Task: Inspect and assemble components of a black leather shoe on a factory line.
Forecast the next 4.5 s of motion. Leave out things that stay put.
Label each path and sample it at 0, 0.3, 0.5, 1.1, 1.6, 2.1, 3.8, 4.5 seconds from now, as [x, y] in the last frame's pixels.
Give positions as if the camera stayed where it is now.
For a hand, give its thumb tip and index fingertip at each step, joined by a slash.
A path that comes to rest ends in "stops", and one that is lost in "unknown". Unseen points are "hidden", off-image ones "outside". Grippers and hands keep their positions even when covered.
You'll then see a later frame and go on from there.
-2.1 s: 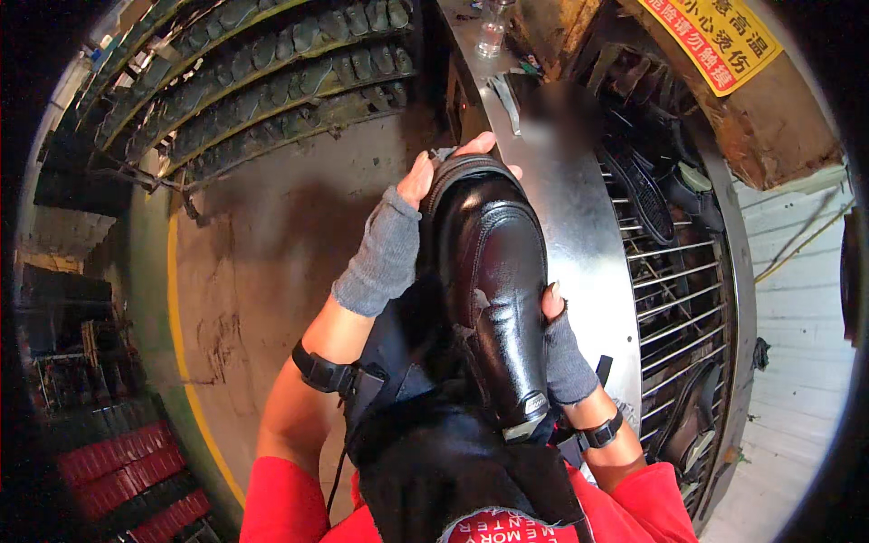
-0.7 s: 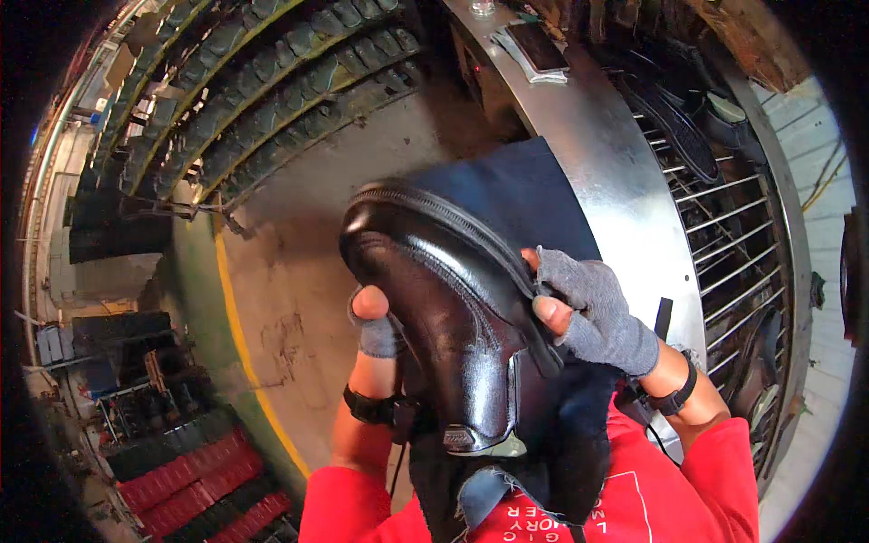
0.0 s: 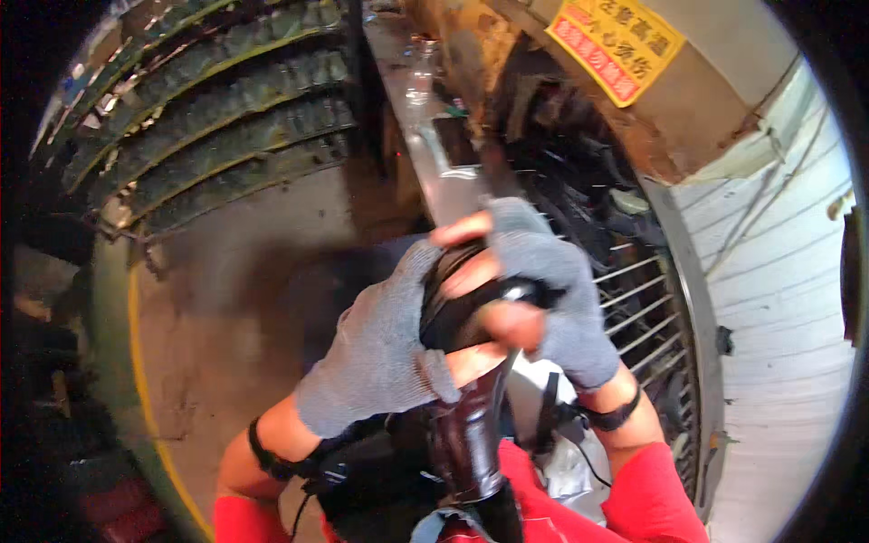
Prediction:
black leather shoe: [468, 360] [420, 283] [463, 341] [458, 300] [400, 329] [400, 335] [518, 380] [657, 359]
left hand: [486, 353]/[456, 244] [432, 262]/[354, 201] [457, 342]/[379, 254] [455, 364]/[408, 250] [364, 339]/[364, 304] [406, 367]/[393, 299] [491, 412]/[534, 331] [403, 351]/[411, 331]
right hand: [492, 352]/[458, 262] [473, 413]/[476, 299] [545, 384]/[502, 341] [492, 425]/[498, 317] [432, 282]/[434, 247] [434, 344]/[429, 309] [554, 290]/[510, 299] [628, 377]/[648, 360]

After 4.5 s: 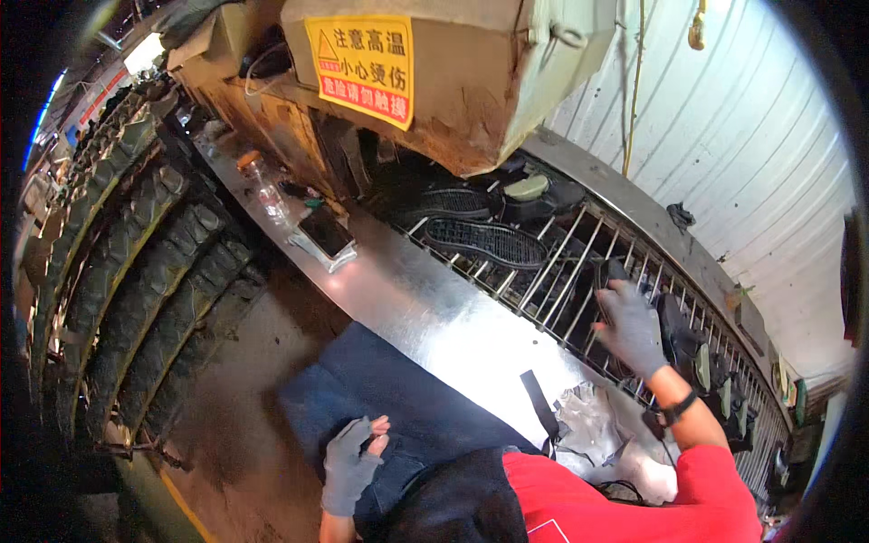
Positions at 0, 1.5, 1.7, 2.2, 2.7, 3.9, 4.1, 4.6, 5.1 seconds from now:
black leather shoe upper on last: [536, 198] [579, 273] [596, 272] [519, 325] [397, 396] [389, 402] [395, 421] [374, 433] [329, 463]
black rubber sole: [486, 242] [423, 379] [423, 373] [405, 345] [393, 392] [340, 379] [348, 386] [357, 402] [328, 390]
left hand: [385, 438]/[381, 419] [402, 408]/[404, 400] [400, 403]/[403, 393] [392, 405]/[387, 390] [324, 367]/[328, 336] [244, 372]/[277, 333] [254, 377]/[290, 336] [261, 380]/[301, 341] [298, 489]/[246, 395]
right hand: [597, 325]/[606, 298] [586, 273]/[571, 254] [585, 266]/[581, 247] [586, 264]/[580, 249] [447, 407]/[436, 395] [427, 363]/[391, 394] [416, 389]/[395, 414] [412, 393]/[396, 423] [359, 446]/[372, 459]

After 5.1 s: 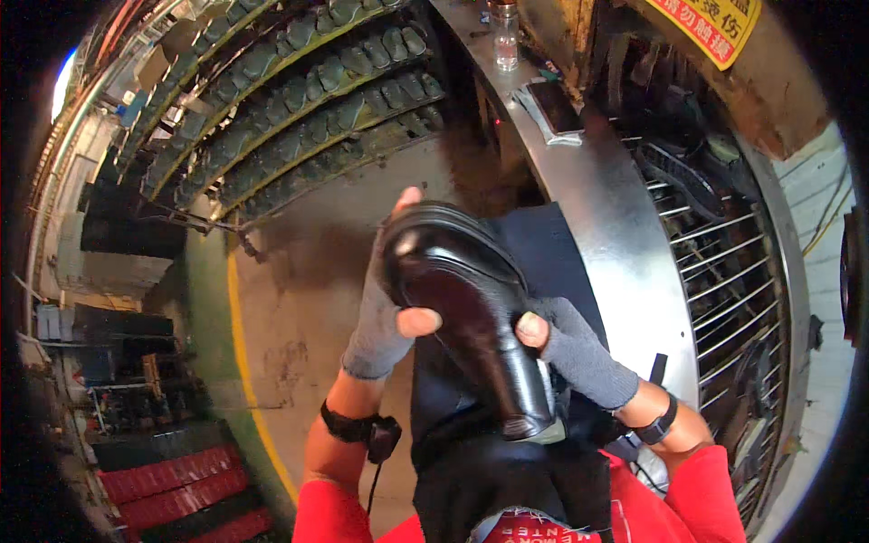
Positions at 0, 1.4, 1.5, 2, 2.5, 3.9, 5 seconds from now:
black leather shoe upper on last: [475, 319] [456, 395] [415, 393] [524, 363] [483, 340] [503, 234] [596, 296]
black rubber sole: [475, 244] [477, 216] [475, 234] [522, 288] [509, 312] [510, 266] [523, 288]
left hand: [433, 333]/[407, 198] [548, 249]/[451, 167] [545, 262]/[445, 186] [566, 360]/[495, 278] [484, 352]/[515, 335] [509, 287]/[492, 245] [500, 311]/[505, 198]
right hand: [519, 318]/[502, 339] [571, 407]/[595, 270] [585, 391]/[584, 288] [635, 355]/[605, 312] [551, 274]/[542, 231] [528, 285]/[532, 247] [681, 296]/[602, 286]

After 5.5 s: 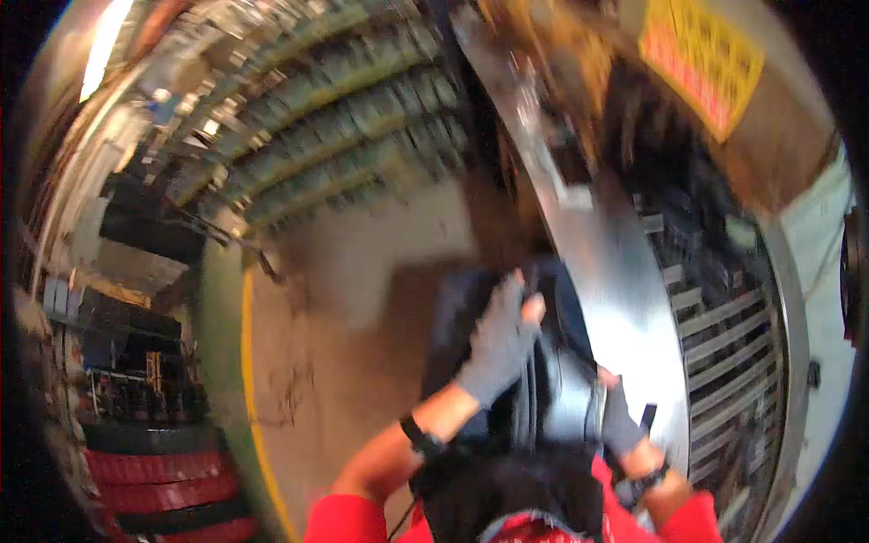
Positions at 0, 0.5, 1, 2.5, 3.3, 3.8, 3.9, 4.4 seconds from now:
black leather shoe upper on last: [559, 380] [718, 393] [725, 435] stops
black rubber sole: [523, 387] [698, 386] hidden hidden hidden hidden hidden hidden
black leather shoe upper on last: [728, 240] [728, 240] [728, 240] [724, 319] [596, 348] [565, 361] [586, 357] [543, 372]
black rubber sole: [686, 258] [686, 258] [686, 258] [518, 361] [532, 369] [511, 370] [517, 371] [500, 322]
left hand: [544, 302]/[524, 275] [552, 338]/[561, 329] [528, 332]/[536, 329] [505, 363]/[513, 358] [537, 310]/[530, 272] [531, 290]/[527, 272] [537, 293]/[531, 273] [459, 257]/[511, 242]
right hand: [602, 370]/[580, 362] [737, 389]/[739, 381] [678, 326]/[690, 314] [725, 350]/[724, 331] [619, 401]/[615, 341] [599, 354]/[565, 357] [618, 349]/[587, 352] [578, 356]/[533, 365]

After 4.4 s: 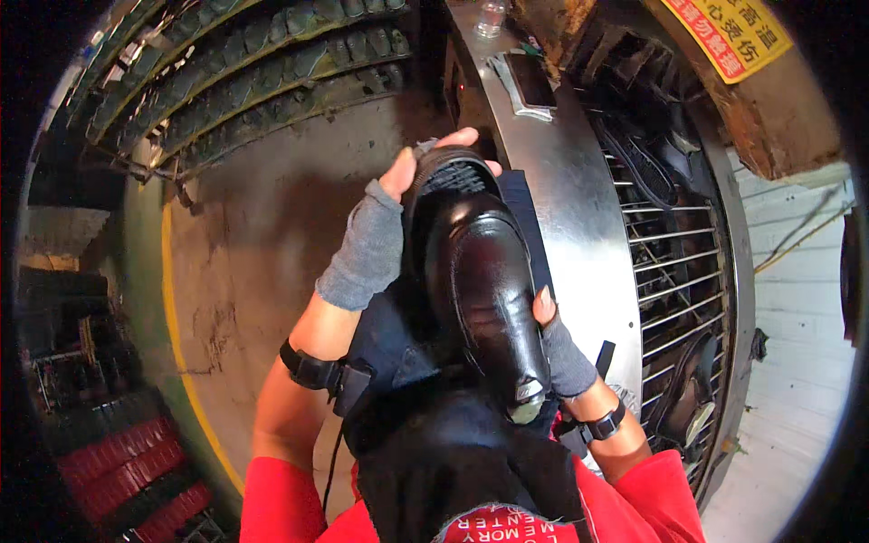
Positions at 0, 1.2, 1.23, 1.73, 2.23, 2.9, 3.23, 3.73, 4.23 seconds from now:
black leather shoe upper on last: [496, 299] [414, 356] [413, 356] [474, 329] [565, 321] [549, 308] [554, 250] [459, 283] [457, 260]
black rubber sole: [437, 238] [407, 263] [402, 261] [483, 250] [494, 250] [496, 265] [528, 199] [465, 281] [469, 379]
left hand: [395, 141]/[463, 132] [334, 346]/[352, 194] [339, 347]/[351, 195] [443, 302]/[454, 213] [564, 318]/[525, 188] [513, 342]/[462, 251] [521, 318]/[489, 202] [427, 241]/[421, 189] [441, 389]/[457, 339]
right hand: [543, 281]/[482, 289] [480, 314]/[505, 313] [482, 316]/[509, 297] [550, 324]/[526, 265] [576, 322]/[586, 193] [603, 313]/[564, 294] [572, 335]/[563, 268] [493, 218]/[496, 187] [500, 397]/[506, 354]

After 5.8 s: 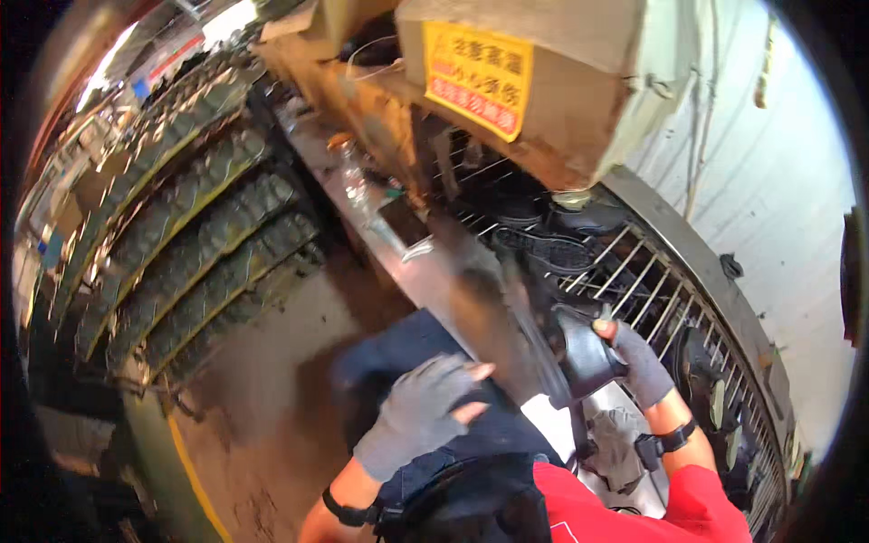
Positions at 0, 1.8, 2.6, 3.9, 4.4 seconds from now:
black leather shoe upper on last: [577, 339] hidden [660, 370] stops
black leather shoe upper on last: [587, 213] [606, 214] [595, 268] [495, 366] [453, 383]
black rubber sole: [543, 250] [460, 394] [441, 399] [412, 400] [391, 368]
left hand: [482, 406]/[489, 367] [459, 398]/[458, 401] [432, 403]/[436, 398] [385, 343]/[386, 322] [313, 334]/[351, 300]
right hand: [603, 325]/[581, 328] [602, 207]/[598, 182] [607, 285]/[614, 258] [516, 346]/[491, 366] [482, 352]/[438, 384]

